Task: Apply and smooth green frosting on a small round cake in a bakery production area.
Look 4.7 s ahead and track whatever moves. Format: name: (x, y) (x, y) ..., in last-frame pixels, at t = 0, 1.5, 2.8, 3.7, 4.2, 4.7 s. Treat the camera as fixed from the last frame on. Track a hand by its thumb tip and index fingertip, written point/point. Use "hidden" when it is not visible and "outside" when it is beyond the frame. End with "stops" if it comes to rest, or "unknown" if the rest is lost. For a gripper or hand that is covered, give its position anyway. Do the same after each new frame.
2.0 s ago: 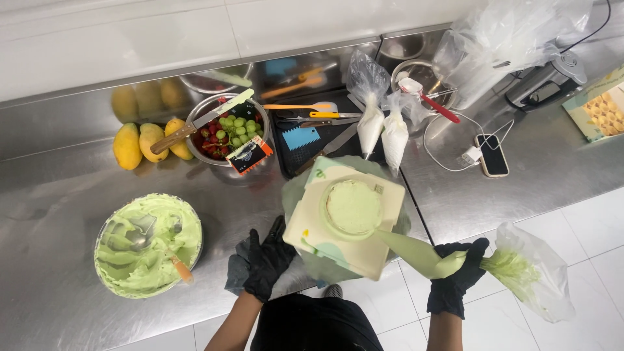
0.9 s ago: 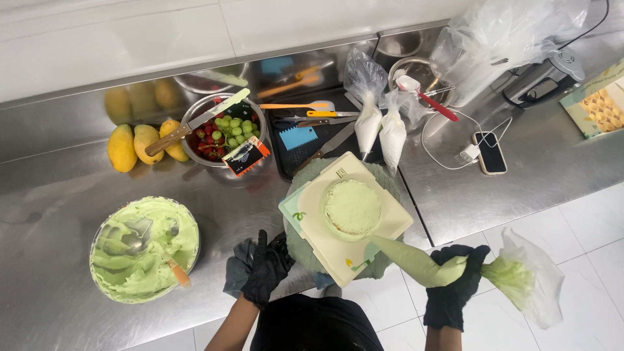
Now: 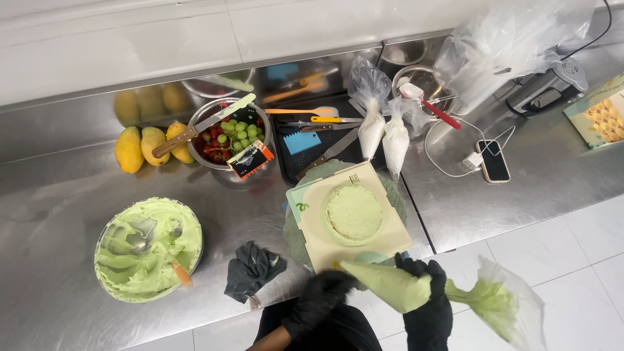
piping bag of green frosting: (434, 292) (458, 273) (471, 261) (407, 189) (422, 208) (429, 204)
left hand: (343, 288)/(346, 283) (266, 241)/(289, 236) (271, 249)/(291, 257) (269, 251)/(286, 255) (268, 240)/(295, 239) (257, 232)/(284, 226)
right hand: (435, 274)/(412, 266) (475, 256)/(448, 261) (489, 241)/(461, 245) (384, 172)/(370, 173) (398, 195)/(384, 204) (418, 207)/(418, 192)

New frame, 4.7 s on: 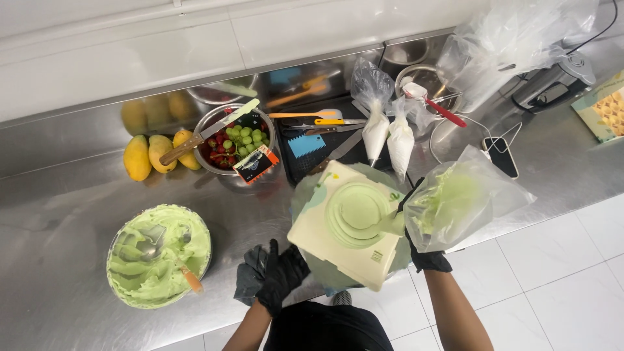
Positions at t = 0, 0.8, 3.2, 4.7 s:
piping bag of green frosting: (437, 203) (402, 175) (325, 144) (325, 144)
long palette knife with wooden handle: (209, 132) (209, 132) (344, 215) (375, 240)
left hand: (265, 235)/(292, 228) (299, 262)/(313, 265) unknown
right hand: (426, 206)/(425, 191) (407, 177)/(399, 178) (362, 275)/(355, 261) (420, 281)/(415, 268)

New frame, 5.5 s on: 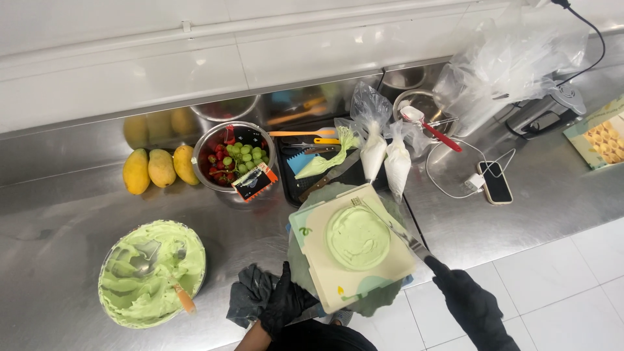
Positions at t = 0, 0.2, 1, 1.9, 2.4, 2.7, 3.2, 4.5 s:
long palette knife with wooden handle: (417, 249) (390, 253) (419, 256) (420, 266) (416, 268) (382, 259) (384, 266) (323, 245)
left hand: (262, 252)/(289, 251) (263, 251)/(288, 250) (277, 254)/(304, 263) (265, 258)/(289, 253) (304, 275)/(297, 261) (281, 261)/(302, 258) (277, 253)/(306, 254) (301, 273)/(296, 264)
right hand: (440, 283)/(438, 266) (426, 287)/(419, 268) (438, 292)/(435, 277) (438, 305)/(430, 282) (442, 295)/(433, 281) (415, 299)/(406, 274) (420, 305)/(412, 289) (347, 223)/(346, 221)

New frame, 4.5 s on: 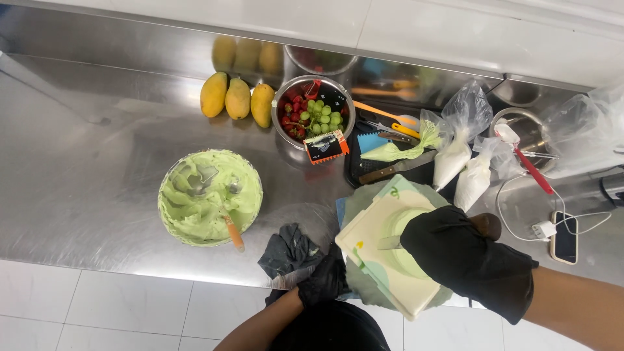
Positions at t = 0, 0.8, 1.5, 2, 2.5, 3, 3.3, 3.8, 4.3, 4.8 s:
left hand: (332, 248)/(332, 239) (320, 228)/(346, 234) (314, 234)/(329, 242) (313, 236)/(323, 249) (311, 222)/(336, 228) (307, 217)/(335, 221) (311, 226)/(334, 231) (309, 215)/(336, 220) (315, 219)/(331, 230) (313, 222)/(333, 231)
right hand: (435, 231)/(436, 229) (451, 229)/(455, 230) (435, 255)/(438, 254) (441, 230)/(446, 227) (428, 261)/(434, 260) (430, 254)/(435, 256) (453, 238)/(454, 241) (442, 241)/(448, 238) (443, 247)/(440, 241) (452, 254)/(450, 253)

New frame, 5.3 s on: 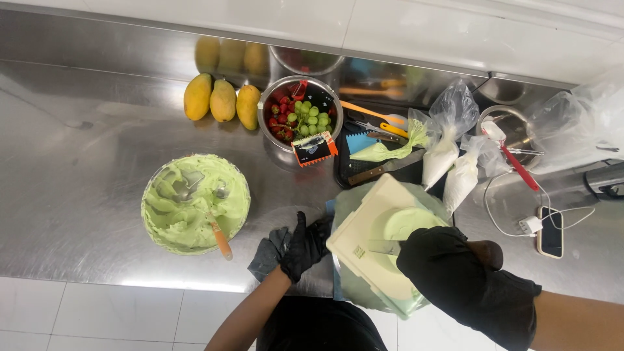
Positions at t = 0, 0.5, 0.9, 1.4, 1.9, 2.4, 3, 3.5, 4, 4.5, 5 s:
long palette knife with wooden handle: (392, 248) (392, 248) (391, 247) (290, 218) (259, 226) (282, 248) (302, 266) (469, 281) (453, 288) stops
dark gray cloth: (269, 253) (269, 253) (269, 253) (289, 251) (266, 260) (268, 254) (285, 249) (290, 252) stops
left hand: (303, 214)/(332, 218) (306, 221)/(336, 223) (322, 236)/(324, 219) (273, 227)/(279, 221) (242, 222)/(247, 224) (246, 225)/(252, 223) (247, 225)/(259, 223) (316, 237)/(324, 259) (312, 224)/(332, 242) (303, 230)/(324, 244) (298, 221)/(321, 233)
right hand: (430, 262)/(428, 254) (434, 260)/(439, 257) (432, 252)/(440, 251) (331, 247)/(312, 227) (284, 258)/(271, 237) (302, 259)/(297, 249) (334, 281)/(330, 277) (462, 324)/(472, 303) (453, 330)/(459, 310) stops

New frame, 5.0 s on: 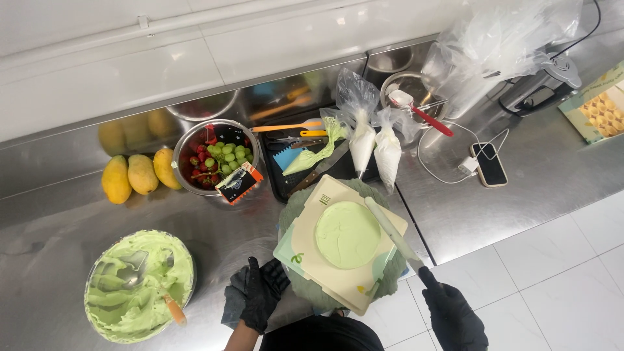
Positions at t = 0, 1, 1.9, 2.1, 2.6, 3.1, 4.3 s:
long palette knife with wooden handle: (412, 259) (408, 255) (389, 267) (404, 254) (400, 249) (401, 249) (308, 284)
left hand: (254, 260)/(283, 261) (256, 257)/(285, 265) (254, 259)/(283, 261) (266, 262)/(292, 270) (262, 258)/(282, 265) (258, 257)/(288, 257) (265, 271)/(274, 262)
right hand: (424, 297)/(422, 279) (410, 298)/(414, 284) (412, 308)/(407, 286) (419, 291)/(417, 269) (414, 290)/(413, 268) (416, 291)/(410, 265) (336, 299)/(342, 304)

